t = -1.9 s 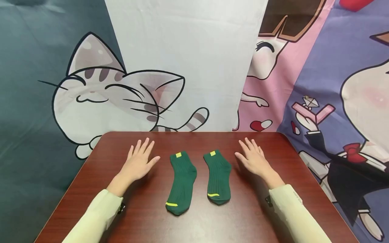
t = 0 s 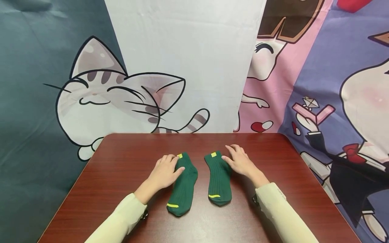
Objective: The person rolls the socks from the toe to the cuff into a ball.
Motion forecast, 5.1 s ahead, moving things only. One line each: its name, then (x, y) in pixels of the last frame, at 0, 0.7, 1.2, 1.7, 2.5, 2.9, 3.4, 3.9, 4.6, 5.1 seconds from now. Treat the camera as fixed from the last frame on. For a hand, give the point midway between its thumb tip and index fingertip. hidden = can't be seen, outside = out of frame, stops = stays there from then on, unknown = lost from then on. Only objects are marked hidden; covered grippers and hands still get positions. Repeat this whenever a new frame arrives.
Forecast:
green sock with yellow marks: (219, 178) (219, 178) (219, 178) (219, 178) (219, 178) (219, 178) (220, 178) (220, 178) (218, 171) (217, 169)
left hand: (180, 163) (188, 167) (193, 171) (197, 173) (205, 181) (209, 184) (212, 185) (212, 192) (209, 182) (203, 184)
right hand: (224, 152) (222, 152) (221, 154) (219, 156) (220, 159) (220, 160) (221, 163) (220, 162) (223, 153) (221, 148)

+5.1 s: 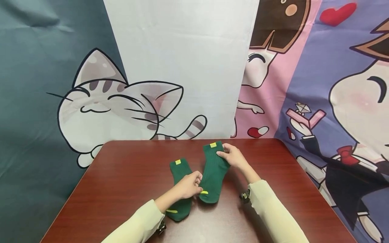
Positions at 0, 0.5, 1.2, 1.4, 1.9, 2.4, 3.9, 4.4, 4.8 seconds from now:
green sock with yellow marks: (215, 172) (206, 174) (194, 176) (190, 176) (187, 178) (184, 180) (183, 185) stops
left hand: (201, 187) (193, 191) (181, 194) (178, 195) (174, 196) (171, 198) (172, 201) (176, 208) (172, 216)
right hand: (218, 152) (210, 155) (197, 156) (194, 157) (191, 158) (188, 160) (186, 167) (187, 171) (183, 187)

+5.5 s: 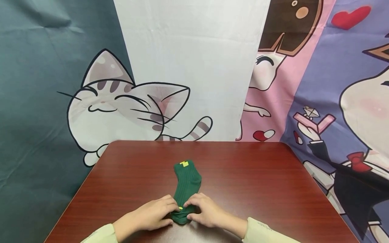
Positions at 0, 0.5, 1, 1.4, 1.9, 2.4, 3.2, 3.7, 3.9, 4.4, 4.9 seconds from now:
right hand: (185, 214) (185, 220) (185, 224) (185, 224) (189, 221) (185, 217) (186, 217) (188, 214) (189, 214) (189, 216) (189, 219)

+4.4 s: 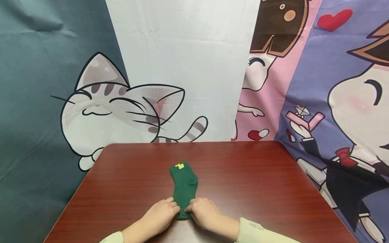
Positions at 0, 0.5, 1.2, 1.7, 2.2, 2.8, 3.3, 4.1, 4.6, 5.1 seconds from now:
green sock with yellow marks: (183, 215) (182, 213) (183, 207) (183, 207) (183, 207) (183, 206) (182, 203) (183, 200) (183, 201) (187, 207)
left hand: (175, 217) (177, 217) (177, 208) (177, 209) (175, 213) (177, 209) (178, 204) (177, 203) (177, 207) (180, 211)
right hand: (187, 217) (186, 219) (186, 208) (187, 207) (187, 210) (186, 212) (186, 206) (188, 202) (188, 202) (192, 214)

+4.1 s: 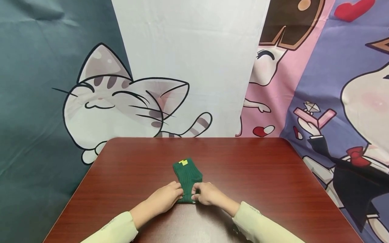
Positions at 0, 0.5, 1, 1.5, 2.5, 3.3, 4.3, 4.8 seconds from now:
green sock with yellow marks: (187, 197) (187, 198) (191, 204) (190, 202) (192, 201) (192, 199) (192, 196) (192, 195)
left hand: (181, 200) (180, 204) (184, 208) (186, 207) (186, 203) (185, 205) (186, 197) (186, 196)
right hand: (192, 199) (191, 199) (196, 211) (195, 205) (197, 201) (199, 204) (196, 195) (196, 194)

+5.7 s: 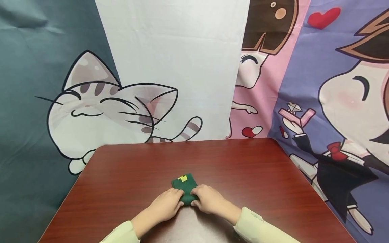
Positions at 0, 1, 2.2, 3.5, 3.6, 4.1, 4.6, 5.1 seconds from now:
green sock with yellow marks: (188, 198) (188, 197) (189, 194) (189, 192) (188, 192) (187, 191) (188, 190) (188, 187)
left hand: (182, 202) (183, 201) (182, 199) (182, 194) (182, 193) (182, 195) (182, 191) (181, 185)
right hand: (191, 202) (191, 198) (192, 198) (192, 197) (193, 195) (193, 195) (192, 190) (192, 184)

